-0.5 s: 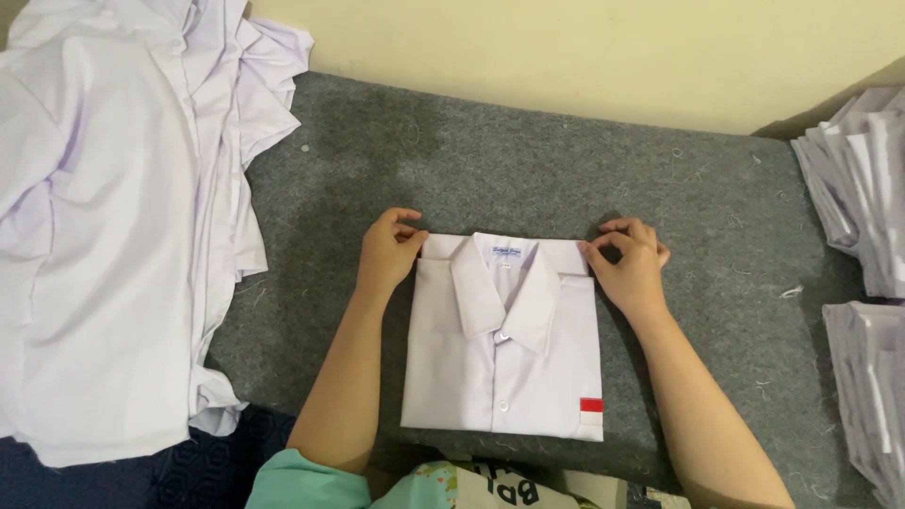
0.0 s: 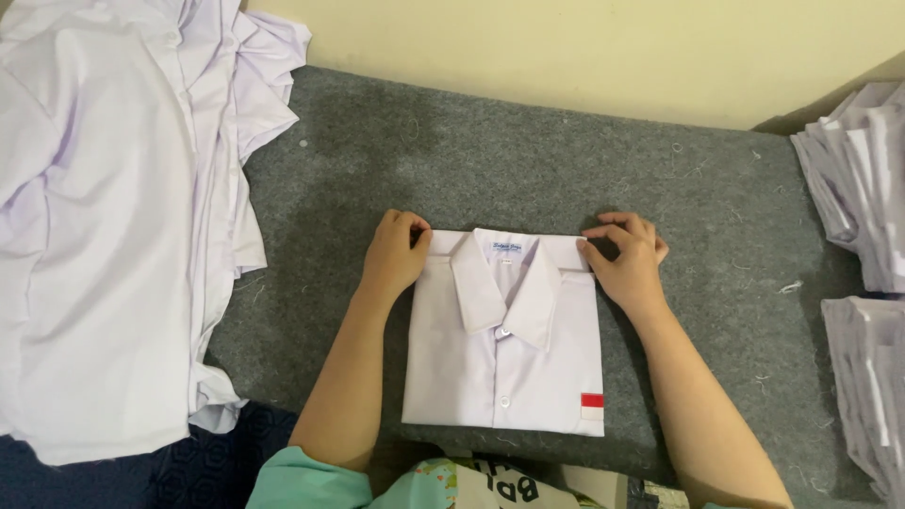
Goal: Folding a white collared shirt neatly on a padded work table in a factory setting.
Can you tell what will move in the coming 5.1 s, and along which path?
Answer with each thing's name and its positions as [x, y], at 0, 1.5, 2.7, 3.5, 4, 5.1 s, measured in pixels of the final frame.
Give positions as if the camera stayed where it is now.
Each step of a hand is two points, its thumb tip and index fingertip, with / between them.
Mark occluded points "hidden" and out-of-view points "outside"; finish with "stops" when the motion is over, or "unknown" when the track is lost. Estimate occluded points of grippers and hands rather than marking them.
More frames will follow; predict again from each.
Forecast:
left hand: [428, 236]/[425, 234] [426, 229]/[413, 205] [430, 236]/[424, 238] [427, 271]/[419, 268] [422, 273]/[418, 269] [522, 309]/[496, 242]
right hand: [582, 245]/[588, 240] [592, 243]/[591, 224] [589, 245]/[597, 250] [592, 288]/[595, 295] [589, 283]/[591, 288] [526, 284]/[529, 247]

